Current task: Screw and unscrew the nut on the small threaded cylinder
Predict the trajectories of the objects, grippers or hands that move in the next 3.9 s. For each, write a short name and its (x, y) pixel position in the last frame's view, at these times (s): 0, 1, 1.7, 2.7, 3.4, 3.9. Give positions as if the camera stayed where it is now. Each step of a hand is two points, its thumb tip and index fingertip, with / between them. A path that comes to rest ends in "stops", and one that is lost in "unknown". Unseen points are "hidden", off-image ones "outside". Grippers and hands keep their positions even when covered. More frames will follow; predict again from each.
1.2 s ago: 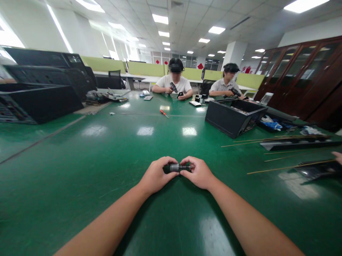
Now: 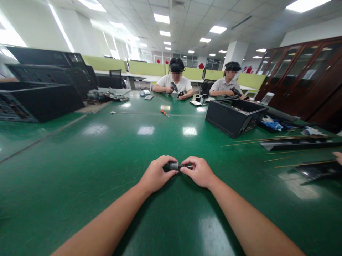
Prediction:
small metal cylinder with threaded shaft: (174, 166) (174, 165) (173, 163) (173, 162) stops
small metal nut: (182, 166) (183, 165) (185, 163) (187, 162) (190, 160) (191, 159)
left hand: (176, 171)/(177, 164) (175, 170)/(176, 162) (175, 168)/(175, 160) (174, 167)/(174, 159) stops
right hand: (181, 169)/(180, 167) (182, 168)/(182, 167) (183, 166)/(184, 165) (186, 165)/(187, 164) (188, 163)/(189, 162) (189, 162)/(190, 161)

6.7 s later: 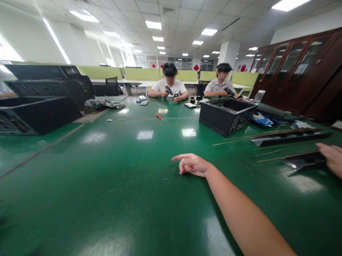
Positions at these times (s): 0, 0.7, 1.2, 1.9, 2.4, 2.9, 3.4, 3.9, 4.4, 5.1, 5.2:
small metal cylinder with threaded shaft: hidden (106, 177) (166, 162) stops
right hand: (181, 162)/(173, 160) (180, 160)/(177, 155) (176, 169)/(174, 154) (175, 167)/(174, 161) (175, 166)/(172, 163) stops

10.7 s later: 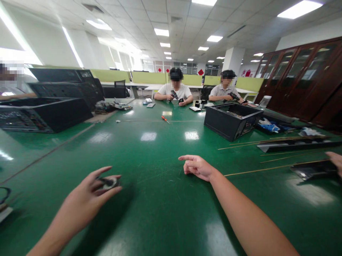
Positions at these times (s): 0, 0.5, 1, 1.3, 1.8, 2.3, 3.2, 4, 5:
right hand: (185, 163)/(179, 160) (180, 172)/(178, 155) (178, 171)/(176, 164) (177, 171)/(175, 166) (177, 170)/(176, 167) (177, 170)/(176, 167) (177, 168)/(177, 167) (178, 168)/(177, 167) (180, 167)/(180, 165)

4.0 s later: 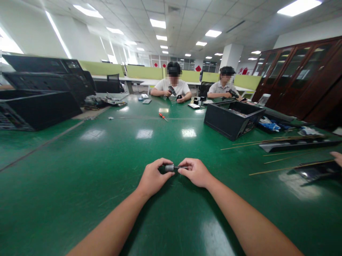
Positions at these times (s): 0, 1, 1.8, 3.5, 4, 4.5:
small metal cylinder with threaded shaft: (170, 168) (169, 166) (168, 164) (71, 217) hidden hidden
small metal nut: (180, 168) (182, 166) (185, 163) hidden hidden (182, 170)
left hand: (172, 172)/(172, 166) (172, 171)/(172, 163) (172, 169)/(171, 161) (103, 208)/(100, 197) unknown
right hand: (179, 171)/(178, 169) (182, 170)/(181, 167) (183, 166)/(183, 164) (187, 158)/(187, 158) (186, 159)/(186, 159) (184, 171)/(178, 172)

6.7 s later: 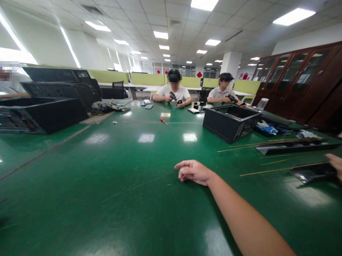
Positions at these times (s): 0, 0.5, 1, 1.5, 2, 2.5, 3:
small metal cylinder with threaded shaft: hidden hidden (122, 175) (169, 167) (171, 170) stops
right hand: (180, 173)/(175, 169) (179, 173)/(175, 169) (178, 171)/(175, 166) (179, 175)/(176, 159) (178, 175)/(176, 168) (177, 174)/(176, 173) (177, 173)/(175, 169)

